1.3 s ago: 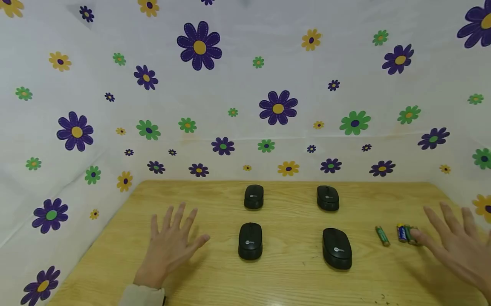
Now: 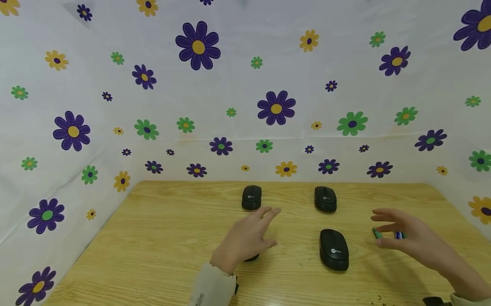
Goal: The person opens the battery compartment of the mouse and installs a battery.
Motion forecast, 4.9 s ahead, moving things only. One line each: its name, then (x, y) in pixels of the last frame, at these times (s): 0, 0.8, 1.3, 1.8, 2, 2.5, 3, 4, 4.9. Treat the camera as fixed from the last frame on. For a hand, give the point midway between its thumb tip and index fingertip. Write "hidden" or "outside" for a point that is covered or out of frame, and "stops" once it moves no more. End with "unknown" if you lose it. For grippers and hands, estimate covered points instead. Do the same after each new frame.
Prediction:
black wireless mouse: (334, 249) (334, 249) (334, 249) (334, 249) (334, 249) (334, 249) (334, 249) (322, 236) (297, 235)
left hand: (279, 223) (300, 225) (310, 233) (313, 233) (315, 232) (318, 230) (322, 231) (312, 228) (289, 225)
right hand: (370, 223) (363, 227) (357, 230) (350, 234) (350, 234) (346, 233) (341, 235) (327, 229) (303, 228)

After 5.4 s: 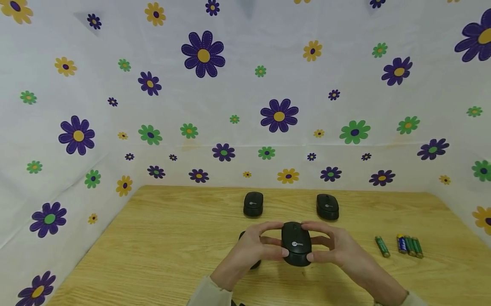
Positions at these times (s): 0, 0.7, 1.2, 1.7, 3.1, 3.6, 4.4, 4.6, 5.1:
black battery cover: hidden hidden (300, 223) (301, 217) (307, 229) (307, 229) (307, 226) (307, 225) (318, 208)
left hand: (287, 234) (288, 234) (286, 234) (288, 229) (297, 237) stops
right hand: (302, 237) (302, 233) (303, 230) (302, 232) (299, 227) (299, 229) (300, 226) (301, 224) (314, 205)

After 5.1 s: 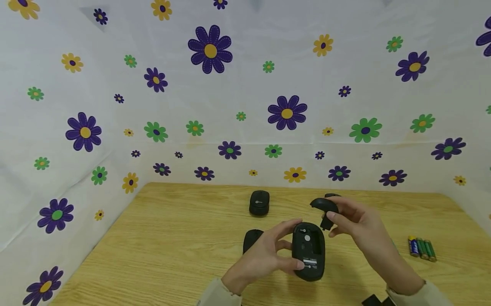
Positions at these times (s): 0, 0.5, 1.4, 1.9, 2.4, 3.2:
black battery cover: (328, 208) (342, 215) (358, 227) (360, 237) (360, 242) (359, 251)
right hand: (323, 206) (336, 209) (355, 223) (358, 230) unknown

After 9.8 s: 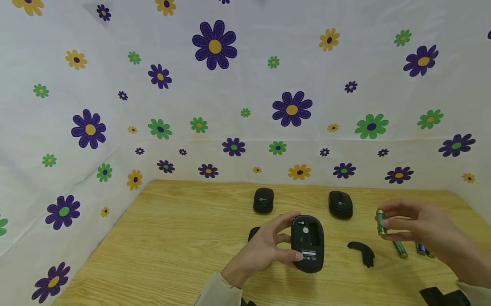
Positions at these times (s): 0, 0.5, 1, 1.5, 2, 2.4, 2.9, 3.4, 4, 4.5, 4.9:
green AA battery: (381, 222) (367, 223) (352, 225) (340, 224) (331, 222) (324, 224) (317, 229) (314, 233) (315, 233) (316, 235) (317, 236)
right hand: (374, 215) (364, 216) (350, 217) (340, 217) (332, 213) (325, 214) (317, 217) (319, 212) (313, 219) (310, 221) (309, 222)

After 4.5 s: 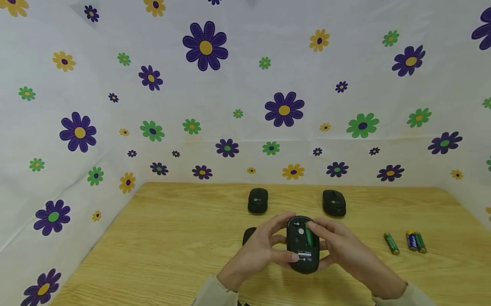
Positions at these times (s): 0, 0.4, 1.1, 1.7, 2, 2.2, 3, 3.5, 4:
black wireless mouse: (303, 245) (303, 245) (304, 246) (305, 247) (307, 244) (309, 237) (323, 234) (330, 238) (334, 243)
green AA battery: (309, 235) (310, 236) (311, 238) (312, 240) (313, 236) (315, 229) (330, 225) (336, 230) (339, 236)
left hand: (297, 231) (298, 232) (299, 234) (299, 234) (300, 230) (302, 226) (314, 225) (320, 231) (324, 236)
right hand: (303, 221) (303, 222) (303, 223) (304, 225) (307, 222) (313, 216) (329, 218) (336, 225) (341, 232)

